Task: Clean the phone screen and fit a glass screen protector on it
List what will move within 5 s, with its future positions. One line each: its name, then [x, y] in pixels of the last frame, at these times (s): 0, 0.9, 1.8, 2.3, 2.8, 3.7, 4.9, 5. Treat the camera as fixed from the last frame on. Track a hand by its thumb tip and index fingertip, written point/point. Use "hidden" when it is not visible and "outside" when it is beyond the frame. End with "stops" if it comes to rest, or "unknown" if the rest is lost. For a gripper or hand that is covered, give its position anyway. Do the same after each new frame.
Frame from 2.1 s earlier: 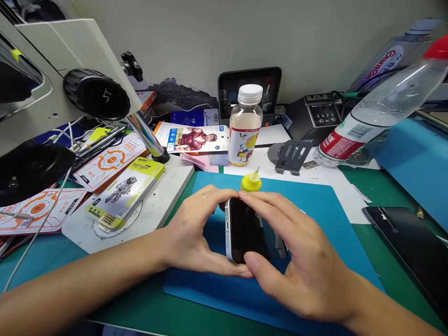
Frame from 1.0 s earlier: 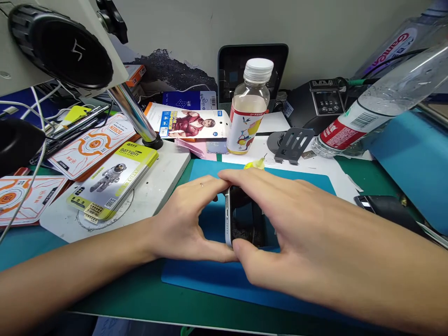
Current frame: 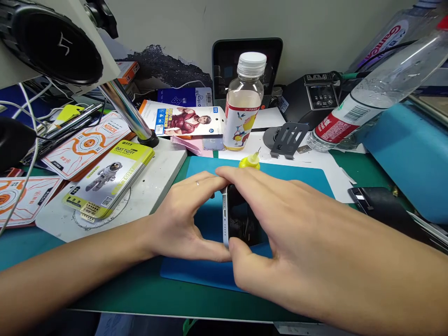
left hand: [237, 239]/[247, 184] [241, 243]/[246, 181] [235, 238]/[248, 185] [238, 230]/[226, 205] [236, 232]/[223, 209] [237, 234]/[226, 208] [236, 234]/[229, 207] [236, 234]/[230, 208]
right hand: [244, 234]/[245, 224] [245, 228]/[239, 218] [235, 226]/[208, 161] [235, 230]/[203, 208] [237, 231]/[201, 202] [238, 230]/[201, 203] [238, 230]/[208, 207] [237, 231]/[209, 207]

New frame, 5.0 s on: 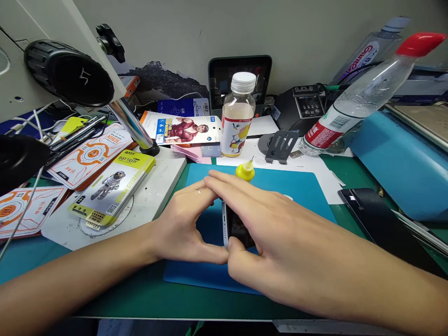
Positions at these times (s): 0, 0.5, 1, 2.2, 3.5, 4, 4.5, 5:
smartphone with silver frame: [235, 227] [235, 227] [235, 225] [235, 221] [253, 218] stops
flat package with red-clad figure picture: [182, 130] [182, 130] [182, 130] [182, 130] [185, 123] [128, 103] [100, 119] [100, 119]
white package with orange edge: hidden hidden hidden hidden hidden [176, 131] [169, 123] [159, 112]
left hand: [234, 236]/[228, 212] [234, 235]/[230, 211] [233, 238]/[242, 195] [232, 235]/[231, 201] [207, 142]/[213, 115] [180, 128]/[185, 93] unknown
right hand: [234, 232]/[209, 211] [234, 232]/[202, 193] [236, 236]/[212, 170] [245, 269]/[209, 214] [305, 174]/[291, 175] [301, 177]/[289, 177] stops

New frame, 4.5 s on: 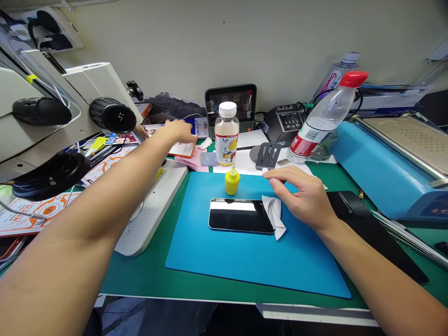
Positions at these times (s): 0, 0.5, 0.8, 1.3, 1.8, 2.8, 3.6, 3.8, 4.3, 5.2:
small drink bottle with white cap: [227, 135] [227, 135] [227, 135] [229, 136] [204, 125] [192, 122] [188, 123] stops
white package with orange edge: [173, 139] [166, 131] [161, 135] [166, 139] stops
right hand: [273, 179]/[264, 180] [275, 179]/[266, 180] [274, 181]/[266, 183] [271, 181]/[264, 182] [272, 181]/[264, 183] [270, 181]/[264, 184] [265, 184]/[258, 184] [264, 186]/[258, 185] [261, 189]/[261, 194] [241, 230]/[231, 204]

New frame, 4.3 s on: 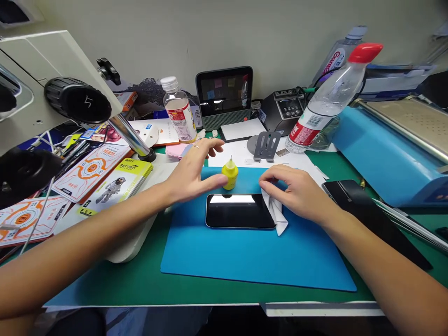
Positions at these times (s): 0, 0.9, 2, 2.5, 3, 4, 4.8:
smartphone with silver frame: [239, 212] [232, 213] [221, 211] [235, 211] [235, 213] [235, 217] [239, 212]
yellow battery box with astronaut picture: [117, 188] [117, 188] [117, 188] [117, 188] [112, 208] [87, 159] [81, 164]
left hand: [227, 178]/[225, 152] [217, 238]/[211, 195] [215, 236]/[215, 191] [179, 205]/[174, 170] [120, 224]/[120, 193] [94, 170]/[90, 158] [238, 255]/[220, 186]
right hand: [260, 182]/[260, 188] [239, 228]/[227, 200] [232, 240]/[216, 192] [243, 229]/[224, 191] [244, 232]/[223, 193] [245, 233]/[224, 201] [246, 236]/[230, 189]

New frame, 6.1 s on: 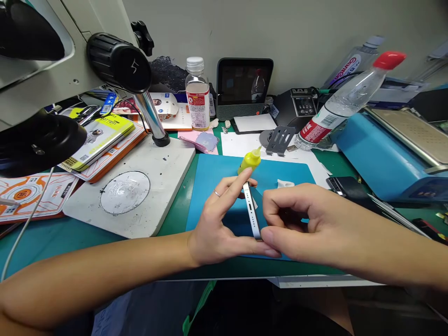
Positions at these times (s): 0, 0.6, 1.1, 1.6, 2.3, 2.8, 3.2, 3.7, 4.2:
right hand: [263, 235]/[289, 239] [263, 222]/[259, 191] [261, 227]/[240, 174] [263, 229]/[240, 175] [262, 229]/[236, 175] [263, 228]/[237, 173] [264, 230]/[239, 173] [264, 229]/[234, 175] [263, 229]/[234, 171]

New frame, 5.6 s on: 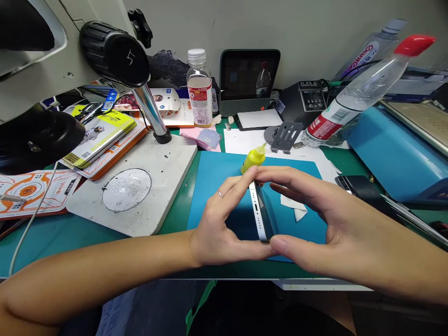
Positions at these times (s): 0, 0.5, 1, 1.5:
smartphone with silver frame: [262, 211] [260, 210] [264, 209] [272, 212]
clear glass screen protector: [267, 210] [266, 209] [270, 210] [320, 204]
left hand: [288, 253]/[266, 166] [286, 251]/[265, 165] [287, 248]/[269, 170] [281, 245]/[261, 172]
right hand: [269, 238]/[250, 175] [269, 238]/[250, 175] [276, 238]/[257, 176] [324, 221]/[309, 168]

